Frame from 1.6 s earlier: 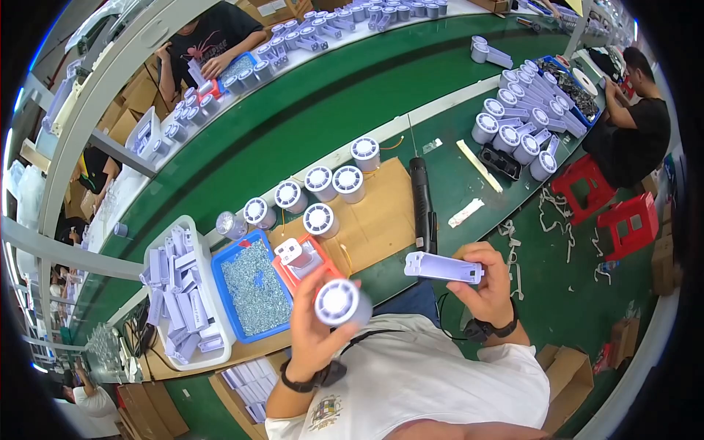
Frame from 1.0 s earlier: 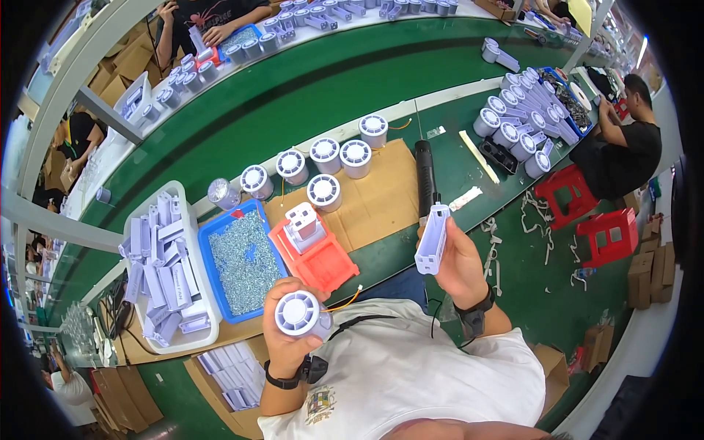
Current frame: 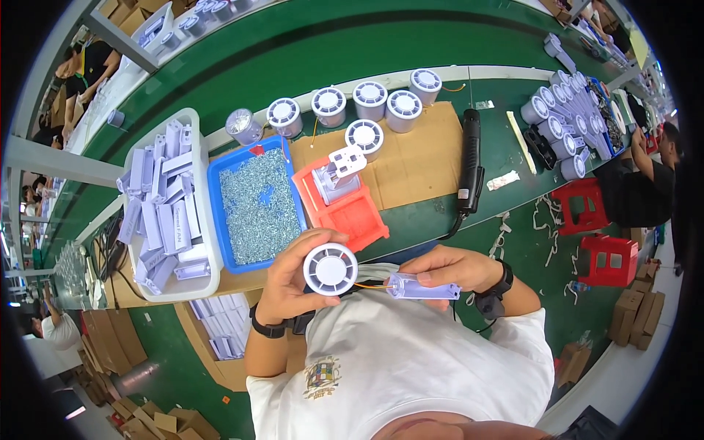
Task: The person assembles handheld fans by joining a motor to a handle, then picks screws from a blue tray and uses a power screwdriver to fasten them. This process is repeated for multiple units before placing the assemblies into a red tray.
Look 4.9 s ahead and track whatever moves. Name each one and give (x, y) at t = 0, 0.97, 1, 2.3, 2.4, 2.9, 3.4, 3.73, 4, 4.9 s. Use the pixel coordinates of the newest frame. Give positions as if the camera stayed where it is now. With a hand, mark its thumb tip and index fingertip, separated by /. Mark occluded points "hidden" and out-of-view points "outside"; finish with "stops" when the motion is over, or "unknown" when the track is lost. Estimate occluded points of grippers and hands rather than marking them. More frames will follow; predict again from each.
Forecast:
round lavender fan motor head: (330, 269) (318, 252) (315, 251) (327, 268) (331, 269) (338, 253) (355, 225) stops
lavender fan handle: (422, 288) (388, 277) (386, 276) (373, 313) (374, 314) (394, 279) (389, 246) (361, 228) stops
round lavender fan motor head: (116, 118) (116, 118) (116, 118) (116, 118) (116, 118) (116, 118) (116, 118) (116, 118) (116, 118) (165, 86)
left hand: (341, 307)/(328, 232) (328, 282)/(304, 226) (327, 282)/(303, 226) (351, 311)/(329, 259) (353, 311)/(334, 263) (364, 310)/(308, 234) (349, 257)/(327, 213) (347, 259)/(328, 214) (308, 247)/(289, 210) (168, 84)/(161, 75)
right hand: (417, 282)/(392, 287) (385, 296)/(386, 264) (384, 295)/(387, 264) (362, 293)/(351, 254) (363, 298)/(351, 259) (350, 284)/(351, 233) (382, 240)/(360, 210) (379, 240)/(356, 210) (391, 250)/(385, 203) (495, 204)/(517, 189)

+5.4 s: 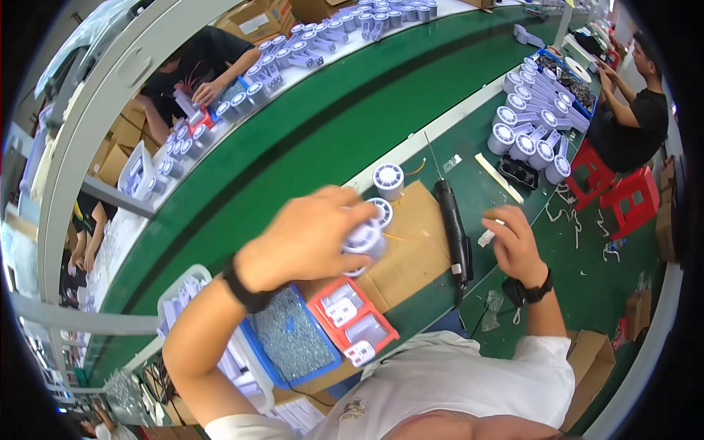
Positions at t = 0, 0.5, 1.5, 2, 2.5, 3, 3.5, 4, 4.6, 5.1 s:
round lavender fan motor head: (363, 244) (392, 240) stops
black power screwdriver: (455, 232) (458, 230) (601, 337) (504, 392) (466, 352) (443, 340) (436, 341) (428, 354) (418, 373) (414, 380)
left hand: (361, 257)/(372, 216) (305, 293)/(300, 269) (308, 365)/(305, 364) (322, 363)/(321, 360) (357, 343)/(349, 338) (355, 343)/(351, 344) (353, 345)/(352, 341) (358, 345)/(355, 341) (364, 348)/(358, 342) (364, 349)/(357, 342)
right hand: (497, 235)/(493, 215) (467, 224)/(451, 223) (624, 381)/(667, 265) outside/(613, 319) (525, 405)/(511, 264) (503, 394)/(465, 255) (492, 397)/(457, 270) (482, 413)/(444, 303) (479, 439)/(413, 360) outside/(436, 347)

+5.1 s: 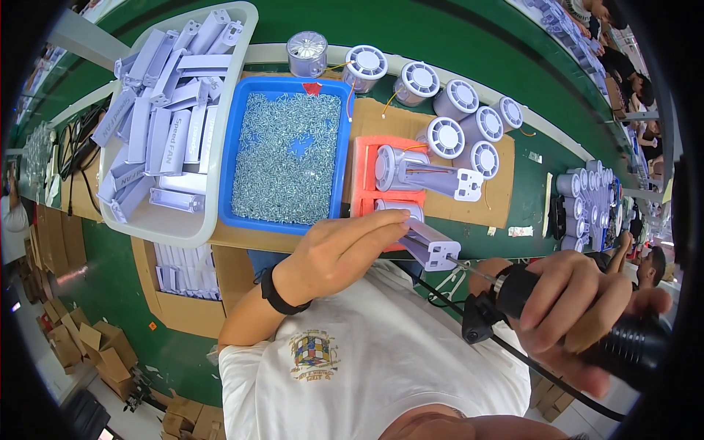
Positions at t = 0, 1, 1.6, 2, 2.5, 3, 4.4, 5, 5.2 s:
black power screwdriver: (581, 319) (586, 330) (586, 326) (586, 329) (578, 325) hidden (597, 322) (593, 321) (590, 319)
left hand: (381, 238)/(398, 226) (385, 235)/(390, 216) (384, 238)/(394, 226) (386, 243)/(393, 224) (387, 246)/(393, 227) (386, 246)/(392, 228) (319, 211)/(317, 203) (381, 229)/(390, 216) (386, 233)/(394, 220)

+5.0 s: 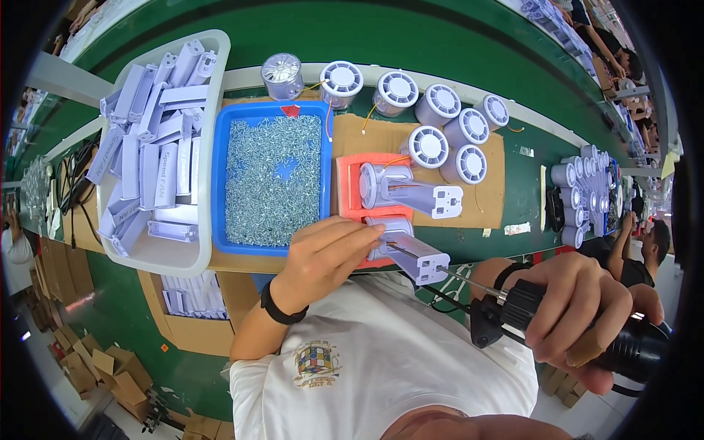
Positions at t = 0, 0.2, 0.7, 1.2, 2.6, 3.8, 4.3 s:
black power screwdriver: (585, 328) (582, 326) (576, 329) (569, 337) (585, 345) (575, 331) (575, 336)
left hand: (372, 245)/(378, 232) (376, 248)/(381, 236) (378, 255)/(384, 242) (377, 256)/(378, 239) (297, 232)/(296, 226) (371, 254)/(371, 248) (373, 254)/(378, 248)
right hand: (583, 398)/(656, 311) (584, 394)/(653, 311) (575, 399)/(653, 313) (554, 416)/(652, 319) unknown

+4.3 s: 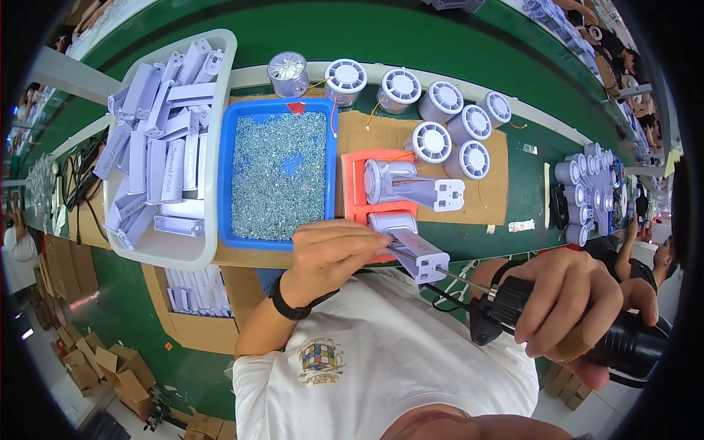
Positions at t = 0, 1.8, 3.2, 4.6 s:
black power screwdriver: (580, 326) (615, 389) (622, 261) (600, 265)
left hand: (376, 248)/(381, 241) (383, 250)/(384, 236) (364, 199)/(364, 187) (385, 200)/(388, 181)

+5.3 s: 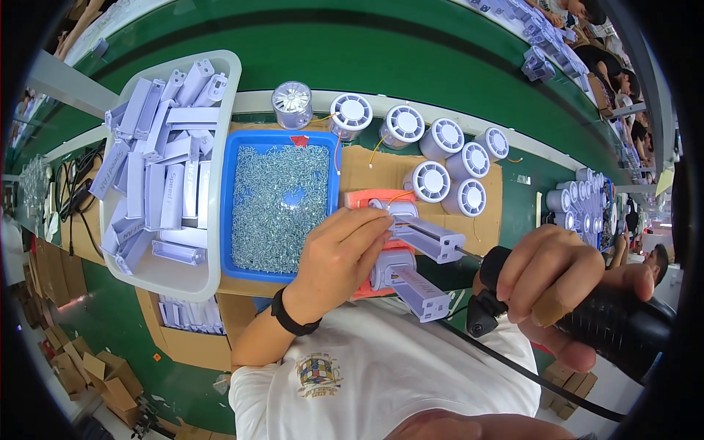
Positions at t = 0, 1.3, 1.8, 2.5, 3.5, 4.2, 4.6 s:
black power screwdriver: (577, 305) (592, 310) (587, 306) (577, 319) (590, 331) (589, 320) (592, 303)
left hand: (385, 237)/(389, 221) (368, 244)/(363, 236) (383, 244)/(378, 234) (380, 240)/(384, 215) (300, 257)/(301, 248) (315, 251)/(310, 252) (379, 239)/(375, 236)
right hand: (558, 384)/(648, 278) (576, 375)/(658, 278) (573, 373)/(649, 278) (547, 392)/(643, 303) unknown

